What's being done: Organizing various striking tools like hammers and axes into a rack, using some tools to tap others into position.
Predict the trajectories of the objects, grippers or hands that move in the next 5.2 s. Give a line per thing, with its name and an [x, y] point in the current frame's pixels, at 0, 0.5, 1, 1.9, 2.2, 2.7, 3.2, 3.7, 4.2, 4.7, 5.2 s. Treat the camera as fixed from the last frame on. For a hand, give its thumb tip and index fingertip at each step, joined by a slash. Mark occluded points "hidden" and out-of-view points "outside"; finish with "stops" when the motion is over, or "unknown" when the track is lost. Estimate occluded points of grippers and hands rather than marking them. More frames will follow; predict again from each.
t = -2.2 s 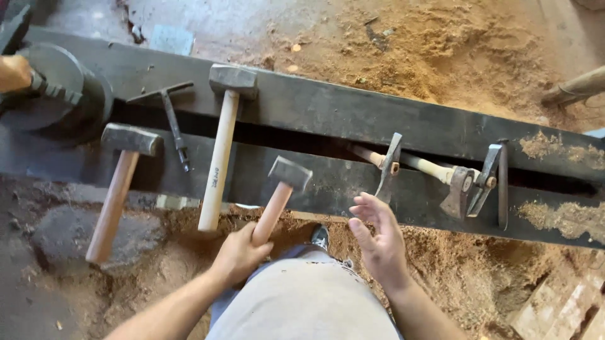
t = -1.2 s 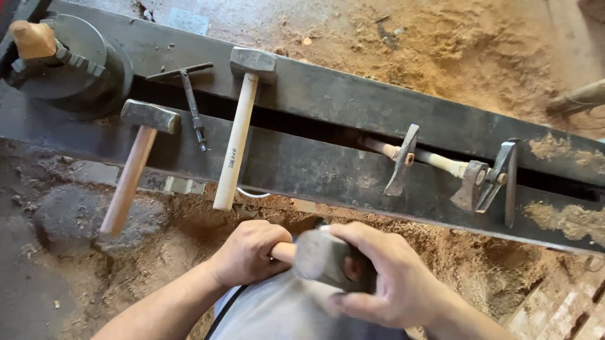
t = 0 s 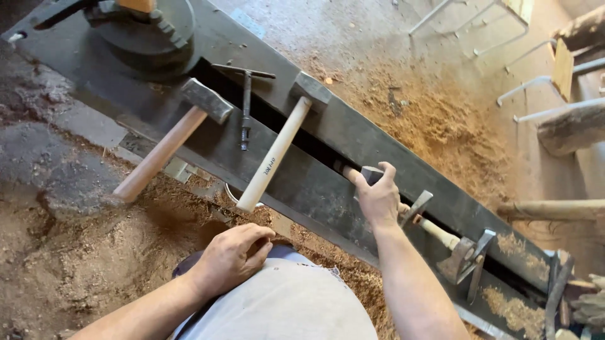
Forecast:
sledge hammer with long pale lettered handle: [285, 137] [285, 137] [285, 137] [285, 137] [288, 131] [296, 142] [271, 215] [249, 222] [251, 219] [248, 221] [253, 208]
left hand: [271, 247]/[274, 236] [250, 244]/[253, 235] [249, 239]/[251, 232] [256, 213]/[248, 188] [279, 202]/[266, 193] [290, 216]/[286, 211] [230, 288]/[230, 277] [187, 268]/[190, 254] [169, 270]/[166, 267] [180, 276]/[171, 273] [170, 242]/[165, 225]
right hand: [352, 171]/[380, 167] [349, 165]/[365, 165] [353, 159]/[367, 165] [357, 208]/[370, 196] [339, 255]/[338, 242] [347, 251]/[341, 240] [336, 205]/[340, 190] [307, 202]/[318, 183] [301, 203]/[316, 184] [297, 207]/[318, 185] [295, 208]/[310, 190]

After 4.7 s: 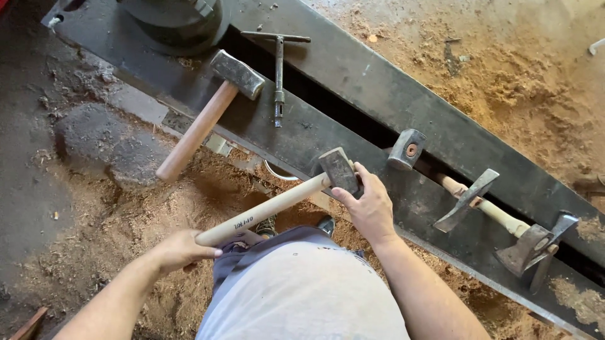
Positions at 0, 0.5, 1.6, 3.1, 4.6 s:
sledge hammer with long pale lettered handle: [284, 201] [286, 189] [279, 191] [356, 235] [375, 130]
left hand: [220, 255]/[213, 250] [208, 224]/[203, 206] [176, 209]/[173, 205] [294, 215]/[299, 201] [261, 243]/[261, 216]
right hand: [333, 191]/[357, 165] [332, 192]/[348, 171] [326, 190]/[350, 167] [407, 291]/[414, 228] [355, 136]/[402, 121]

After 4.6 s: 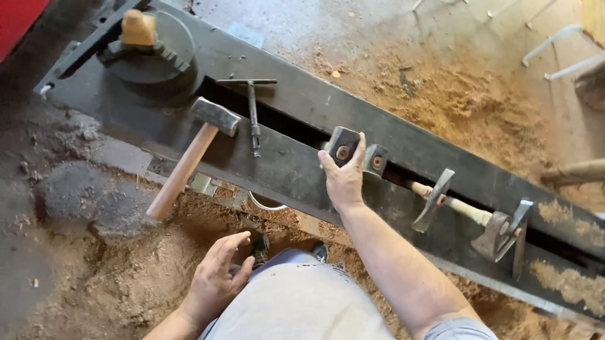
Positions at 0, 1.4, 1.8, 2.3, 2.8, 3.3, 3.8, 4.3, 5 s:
sledge hammer with reddish-brown handle: [194, 153] [217, 156] [300, 254] [311, 258] [295, 223] [306, 226] [289, 212] [282, 196] [320, 130]
left hand: [251, 260]/[248, 234] [209, 204]/[206, 207] [256, 265]/[255, 255] [256, 309]/[268, 226] [290, 264]/[280, 202] [306, 271]/[293, 203] [298, 247]/[280, 192] [288, 219]/[273, 173] [333, 145]/[319, 109]
right hand: [323, 153]/[361, 135] [346, 248]/[345, 231] [286, 286]/[270, 227] [268, 254]/[282, 251] [291, 193]/[287, 221] [294, 200]/[297, 211] [278, 208]/[283, 210] [279, 204]/[279, 174] [360, 209]/[361, 210]

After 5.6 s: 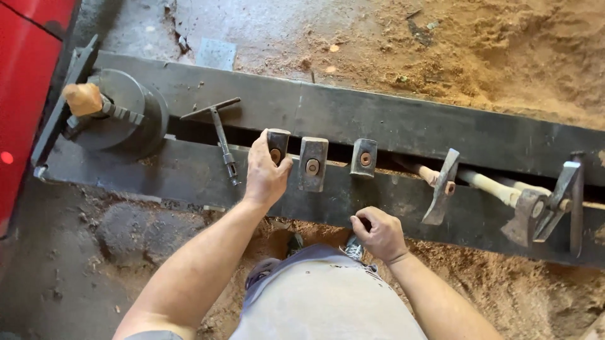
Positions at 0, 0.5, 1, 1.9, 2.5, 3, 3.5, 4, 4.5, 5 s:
left hand: [289, 159]/[266, 130] [287, 154]/[263, 129] [288, 152]/[264, 128] [280, 171]/[259, 142] [267, 248]/[261, 225] [261, 274]/[261, 256] [266, 284]/[273, 279] [274, 280]/[283, 294] [262, 276]/[262, 273] [251, 272]/[249, 268]

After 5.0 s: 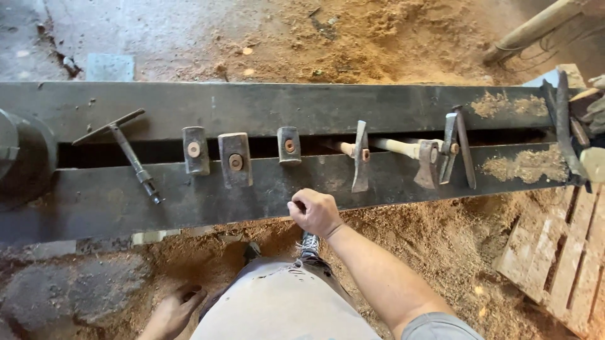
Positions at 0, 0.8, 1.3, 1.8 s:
right hand: [291, 203]/[294, 208] [295, 203]/[298, 206] [299, 208]/[302, 210] [399, 212]/[396, 221]

